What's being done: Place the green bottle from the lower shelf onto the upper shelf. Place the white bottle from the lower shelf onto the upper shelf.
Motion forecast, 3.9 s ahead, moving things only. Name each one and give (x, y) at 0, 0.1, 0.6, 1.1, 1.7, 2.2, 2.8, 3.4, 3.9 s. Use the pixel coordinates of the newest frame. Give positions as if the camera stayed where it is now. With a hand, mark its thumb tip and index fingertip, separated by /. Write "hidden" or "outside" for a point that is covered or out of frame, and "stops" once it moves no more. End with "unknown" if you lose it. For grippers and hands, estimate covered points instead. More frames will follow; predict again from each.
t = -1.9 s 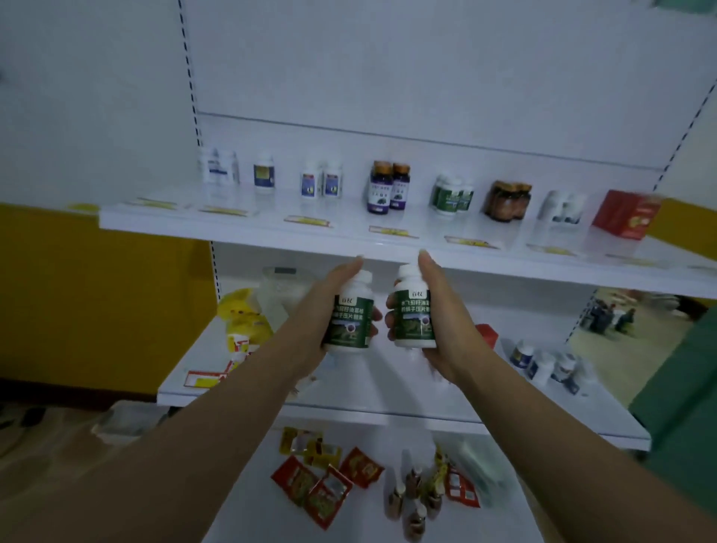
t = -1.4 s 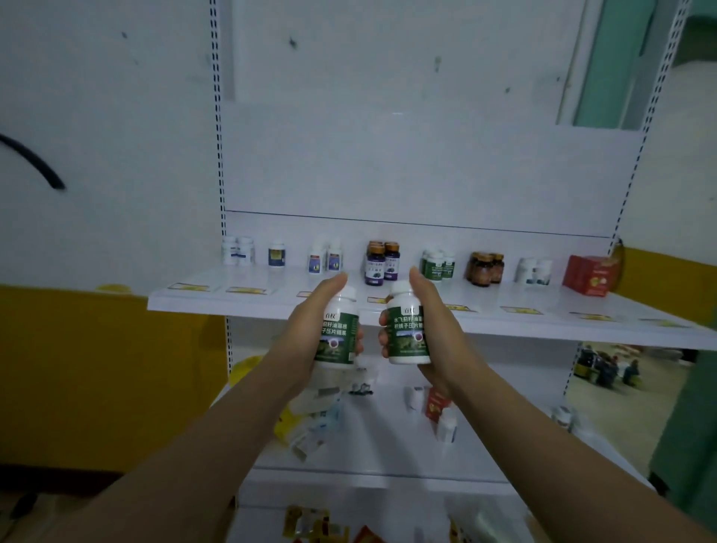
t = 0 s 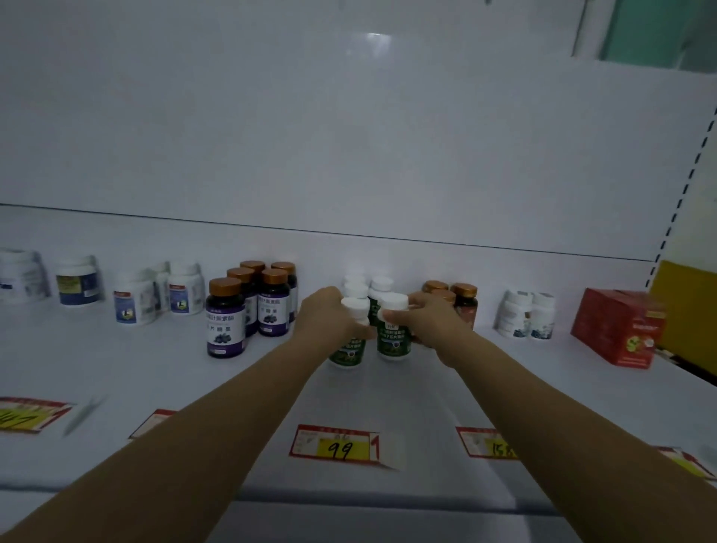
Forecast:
green-label bottle with white cap: (393, 328) (391, 324) (384, 315) stops
left hand: (380, 330)/(349, 308) (378, 327)/(347, 308) (365, 346)/(348, 326) (364, 350)/(349, 325) (348, 375)/(332, 367) (365, 476)/(337, 456) outside outside (516, 534)/(491, 505)
right hand: (381, 311)/(393, 303) (381, 309)/(392, 303) (374, 302)/(388, 297) (371, 303)/(384, 303) (407, 356)/(408, 334) (464, 451)/(458, 395) outside outside outside/(540, 542)

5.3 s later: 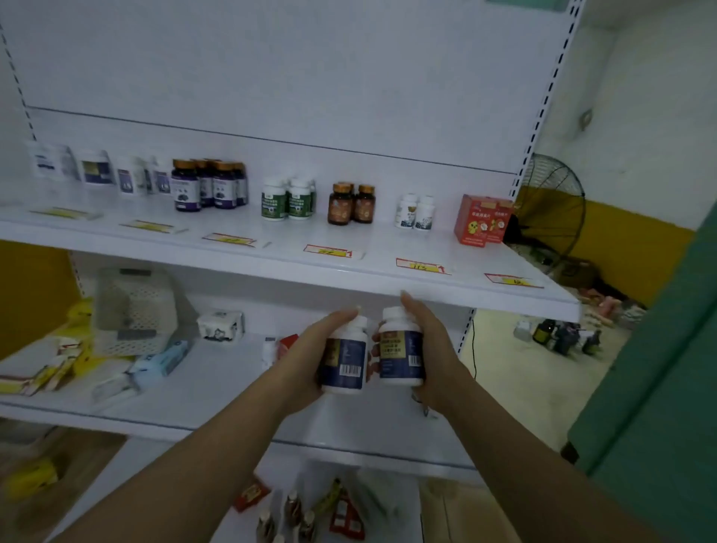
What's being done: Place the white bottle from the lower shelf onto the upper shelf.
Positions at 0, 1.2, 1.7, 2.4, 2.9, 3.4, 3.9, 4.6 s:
white bottle with navy and gold label: (345, 357) outside outside outside (54, 164) (80, 168) (85, 168) (75, 166)
white bottle with navy and gold label: (400, 348) outside outside (13, 143) (86, 166) (104, 163) stops
left hand: (364, 315)/(372, 328) outside outside outside (57, 154)/(55, 151) (77, 176)/(79, 167) (81, 180)/(85, 169) (28, 179)/(30, 174)
right hand: (395, 298)/(379, 320) outside outside outside/(7, 121) (68, 143)/(89, 140) (94, 143)/(109, 146) (107, 150)/(109, 145) (57, 162)/(76, 155)

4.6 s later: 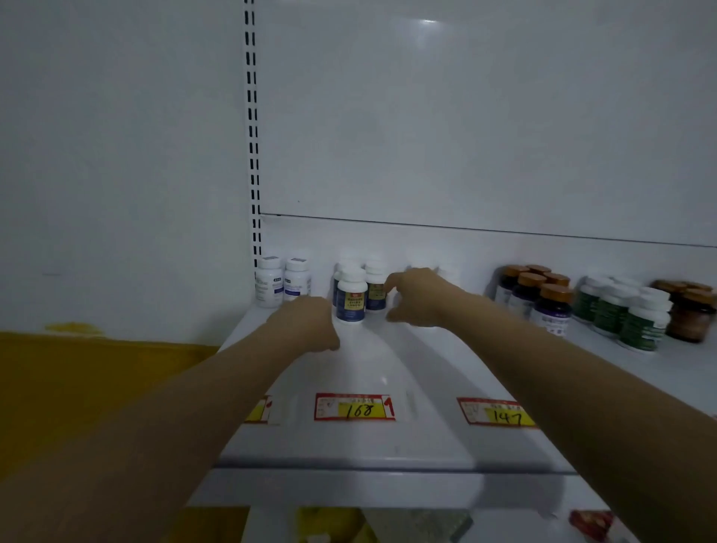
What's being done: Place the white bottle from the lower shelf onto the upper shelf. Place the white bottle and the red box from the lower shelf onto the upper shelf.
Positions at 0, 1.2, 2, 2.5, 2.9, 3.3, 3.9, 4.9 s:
red box with yellow cartoon: (645, 500) (645, 500) (645, 500) (648, 499) (673, 527) outside outside outside
left hand: (340, 339)/(324, 325) outside outside outside/(626, 530) outside/(644, 538) outside outside outside
right hand: (388, 311)/(390, 291) outside outside (655, 497)/(656, 474) (688, 524)/(677, 493) outside outside outside

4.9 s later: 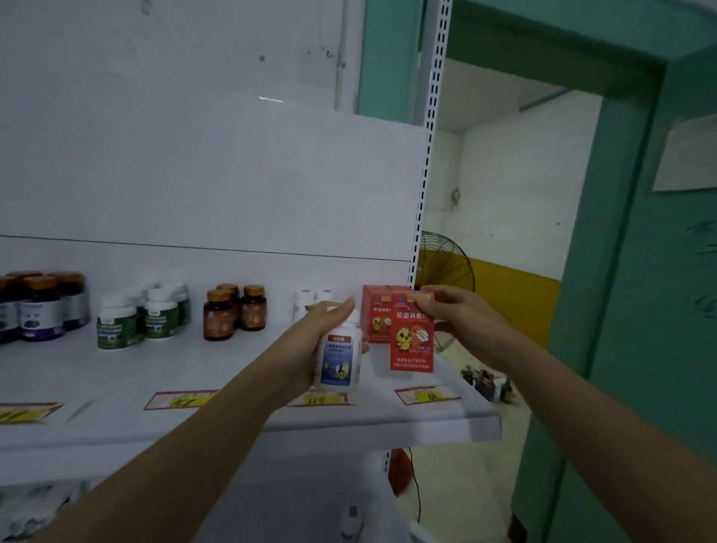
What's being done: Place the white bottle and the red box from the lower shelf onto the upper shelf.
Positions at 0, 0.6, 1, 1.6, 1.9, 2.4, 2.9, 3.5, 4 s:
white bottle with blue label: (339, 353) (360, 314) (349, 313) (343, 312) (314, 314) (193, 337) outside outside outside
red box with yellow cartoon: (412, 331) (414, 318) (407, 316) stops
left hand: (355, 300)/(362, 313) (373, 279)/(371, 291) (360, 275)/(359, 288) (358, 275)/(353, 287) (330, 275)/(326, 287) (205, 285)/(208, 292) outside outside outside
right hand: (413, 299)/(410, 293) (417, 306)/(414, 293) (411, 307)/(408, 291) (390, 286)/(385, 266) (343, 315)/(335, 301) (245, 346)/(236, 330) outside outside outside

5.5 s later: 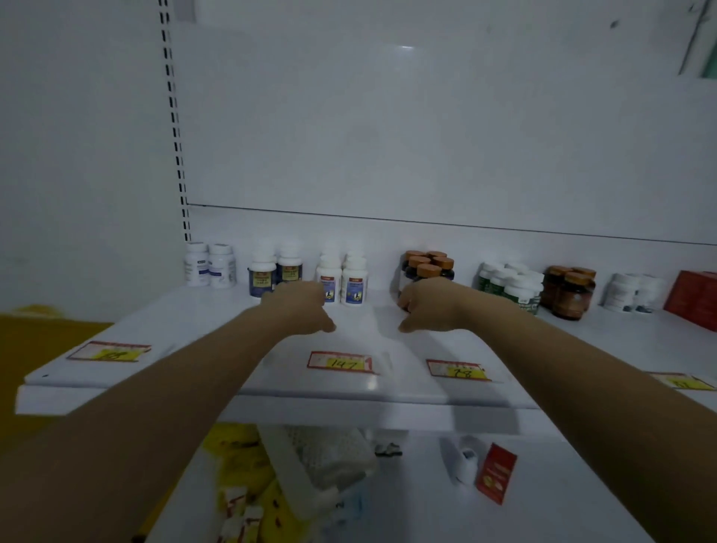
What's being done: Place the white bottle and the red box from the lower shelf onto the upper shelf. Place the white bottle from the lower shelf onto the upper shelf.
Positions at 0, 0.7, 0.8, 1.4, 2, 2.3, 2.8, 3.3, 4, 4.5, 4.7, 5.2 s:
white bottle with gold emblem and plant label: hidden (657, 496) (657, 496) (657, 496) (657, 496) (662, 493) (711, 529) outside outside outside outside (265, 316)
white bottle with blue label: hidden (692, 520) (692, 520) (692, 520) (692, 520) (690, 520) outside outside outside outside (598, 443) (359, 284)
left hand: (337, 325)/(320, 304) outside/(572, 496) outside/(609, 525) outside (692, 515)/(656, 475) (682, 495)/(661, 471) outside/(716, 495) outside unknown
right hand: (397, 324)/(400, 303) outside outside outside outside (682, 513)/(689, 499) outside outside outside outside (617, 400)/(600, 431) (343, 247)/(332, 259)

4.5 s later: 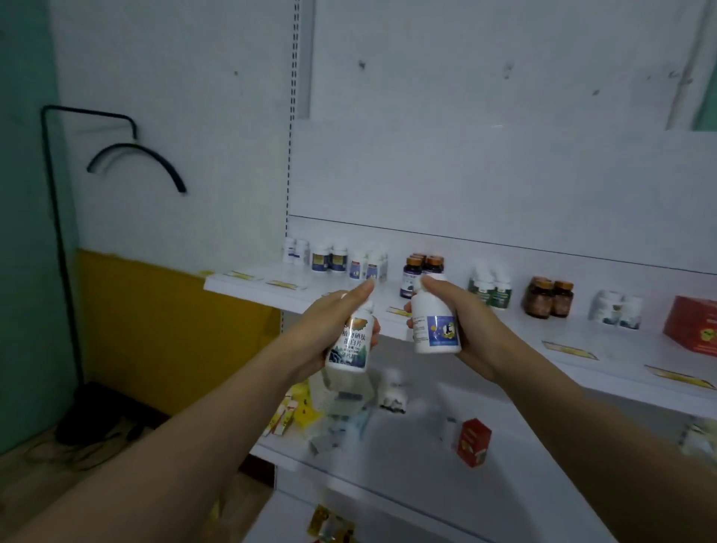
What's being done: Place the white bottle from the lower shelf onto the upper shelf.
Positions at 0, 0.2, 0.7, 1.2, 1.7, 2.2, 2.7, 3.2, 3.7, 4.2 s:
white bottle with gold emblem and plant label: (352, 336) (320, 301) (294, 251) (289, 246) (295, 251) (297, 250) (339, 266) (470, 300) (585, 306) (617, 319)
white bottle with blue label: (435, 317) (383, 292) (347, 251) (346, 267) (353, 269) (350, 268) (350, 267) (350, 267) hidden hidden
left hand: (376, 282)/(375, 310) (337, 255)/(342, 277) (306, 217)/(310, 236) (302, 221)/(301, 236) (307, 226)/(311, 242) (308, 225)/(314, 241) (353, 239)/(357, 255) (497, 269)/(498, 283) (611, 286)/(612, 291) (637, 311)/(623, 304)
right hand: (421, 279)/(412, 291) (371, 262)/(363, 271) (336, 228)/(332, 234) (332, 251)/(344, 256) (343, 256)/(354, 253) (344, 263)/(362, 258) (385, 287)/(404, 282) (562, 342)/(584, 343) (659, 341)/(670, 340) (669, 334)/(669, 332)

